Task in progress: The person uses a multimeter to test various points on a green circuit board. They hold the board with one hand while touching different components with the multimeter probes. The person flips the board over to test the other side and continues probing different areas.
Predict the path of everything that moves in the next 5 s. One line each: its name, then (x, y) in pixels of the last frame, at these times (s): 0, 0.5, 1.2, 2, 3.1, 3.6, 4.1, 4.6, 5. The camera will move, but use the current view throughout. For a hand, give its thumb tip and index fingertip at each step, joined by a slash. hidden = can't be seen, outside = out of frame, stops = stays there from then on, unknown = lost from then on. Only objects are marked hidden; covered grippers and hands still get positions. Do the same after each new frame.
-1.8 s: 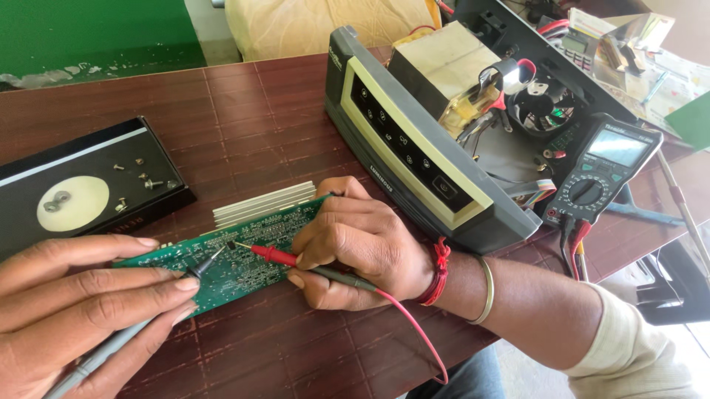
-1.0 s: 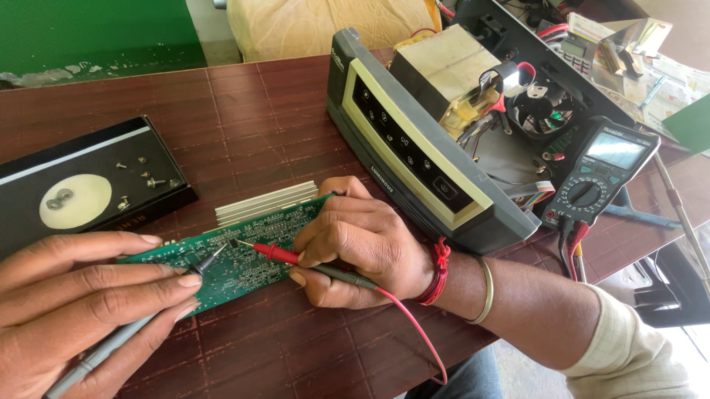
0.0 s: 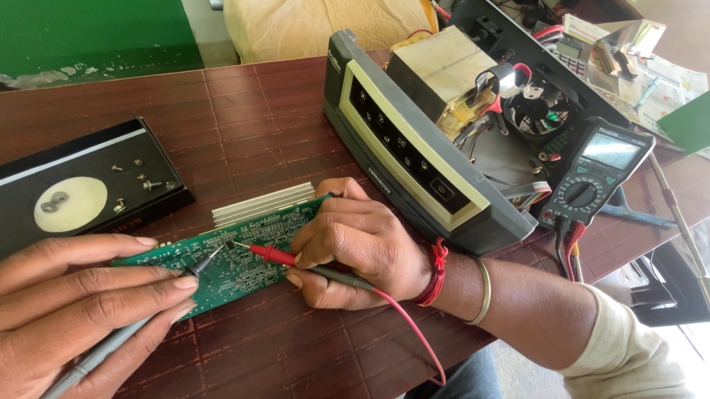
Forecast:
black and gray multimeter probe: (148, 316) (148, 316) (147, 317) (147, 318) (158, 306) (159, 306) (160, 307) (159, 306) (150, 318)

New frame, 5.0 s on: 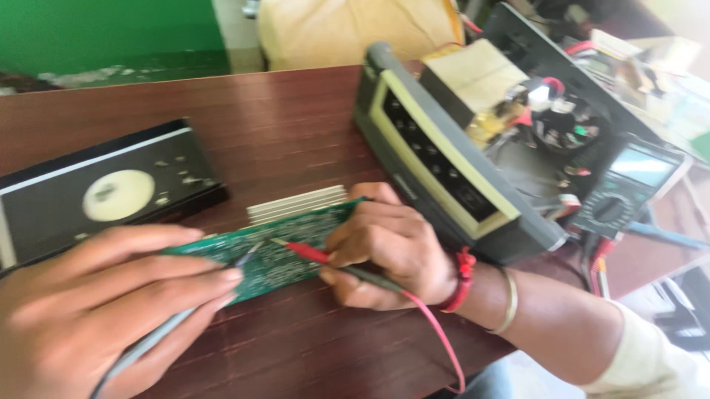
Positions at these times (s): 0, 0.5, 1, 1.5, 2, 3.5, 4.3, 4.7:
black and gray multimeter probe: (189, 307) (188, 303) (187, 303) (187, 302) (188, 302) (196, 295) stops

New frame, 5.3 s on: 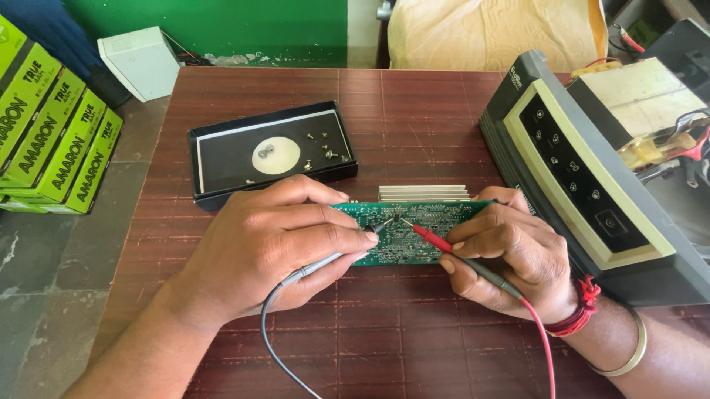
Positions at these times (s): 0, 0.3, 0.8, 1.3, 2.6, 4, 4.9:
black and gray multimeter probe: (338, 254) (338, 253) (337, 253) (338, 255) (335, 254) (337, 251) (323, 259)
left hand: (360, 255)/(368, 244) (362, 254)/(369, 244) (360, 255)/(368, 244) (353, 256)/(364, 243) (354, 255)/(363, 241) (360, 255)/(368, 242) (343, 257)/(361, 236)

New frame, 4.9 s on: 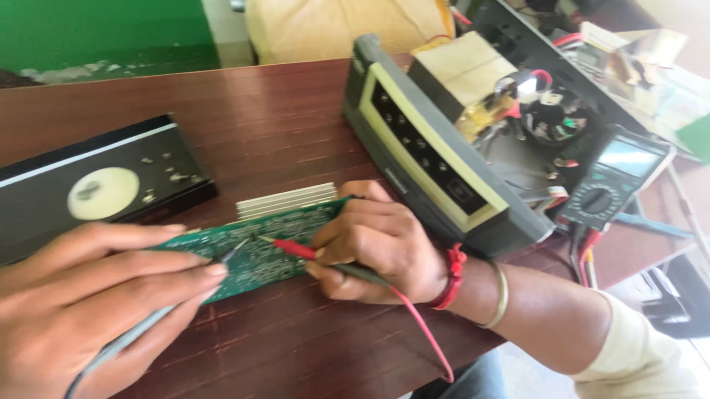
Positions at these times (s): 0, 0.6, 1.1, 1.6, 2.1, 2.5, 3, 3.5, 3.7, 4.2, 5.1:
left hand: (204, 293)/(216, 266) (208, 295)/(213, 268) (211, 301)/(214, 276) (215, 289)/(221, 272) (217, 287)/(219, 274) (213, 292)/(218, 275) stops

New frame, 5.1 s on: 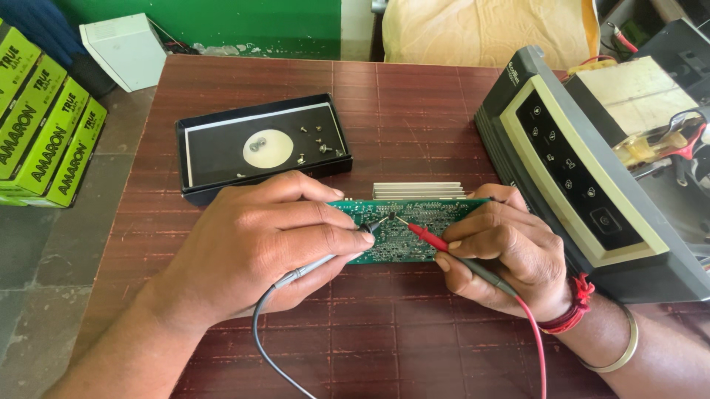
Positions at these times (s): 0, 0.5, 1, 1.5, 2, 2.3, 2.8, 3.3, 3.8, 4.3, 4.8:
black and gray multimeter probe: (332, 255) (331, 256) (332, 256) (331, 256) (329, 257) (317, 260) (312, 261) (310, 260) (317, 260) (334, 254) (336, 251)
left hand: (354, 256)/(365, 242) (354, 257)/(363, 245) (356, 256)/(364, 247) (354, 256)/(362, 247) (344, 256)/(359, 245) (339, 259)/(355, 241) (333, 263)/(351, 242) (332, 264)/(347, 245) (342, 260)/(353, 242) (355, 254)/(366, 241) (356, 257)/(366, 241)

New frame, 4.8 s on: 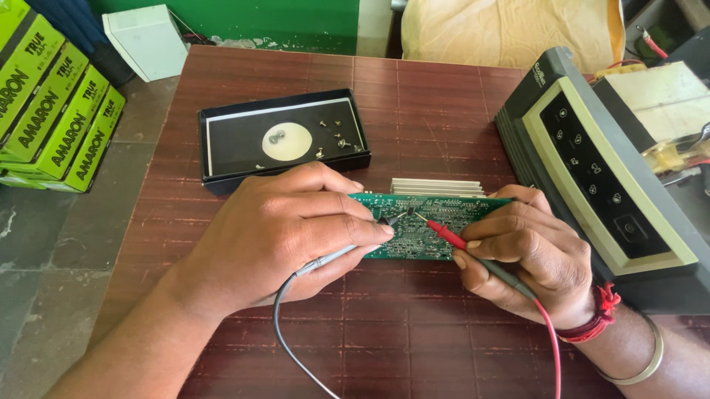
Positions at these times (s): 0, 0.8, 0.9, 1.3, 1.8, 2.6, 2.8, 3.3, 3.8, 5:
black and gray multimeter probe: (353, 245) (352, 246) (352, 246) (353, 248) (351, 247) (330, 254) (333, 255) (352, 251) stops
left hand: (372, 251)/(384, 236) (376, 250)/(384, 239) (374, 251)/(384, 239) (374, 250)/(383, 238) (370, 249)/(383, 236) (349, 255)/(366, 237) (354, 257)/(368, 238) (371, 252)/(383, 237) stops

